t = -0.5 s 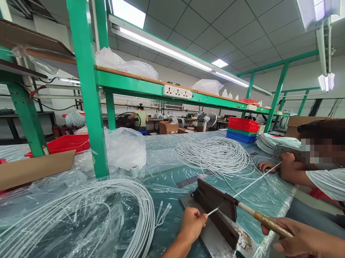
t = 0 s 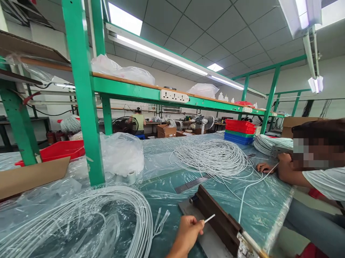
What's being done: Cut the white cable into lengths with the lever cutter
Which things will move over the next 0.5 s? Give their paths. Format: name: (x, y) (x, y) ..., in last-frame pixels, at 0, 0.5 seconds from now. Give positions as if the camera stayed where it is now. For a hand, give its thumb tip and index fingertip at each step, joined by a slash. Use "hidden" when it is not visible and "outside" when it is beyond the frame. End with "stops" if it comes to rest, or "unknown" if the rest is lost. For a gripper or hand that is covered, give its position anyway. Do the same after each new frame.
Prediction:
white cable: (208, 219) (202, 213)
left hand: (204, 220)/(200, 232) (205, 212)/(205, 225)

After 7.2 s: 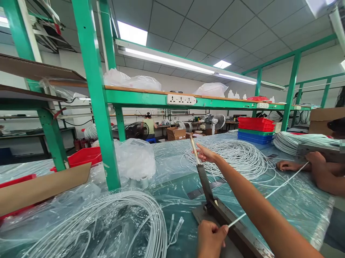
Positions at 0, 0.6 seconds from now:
lever cutter with wooden handle: (202, 172) (224, 181)
white cable: (241, 216) (249, 212)
right hand: (196, 144)/(194, 154) (239, 148)/(229, 162)

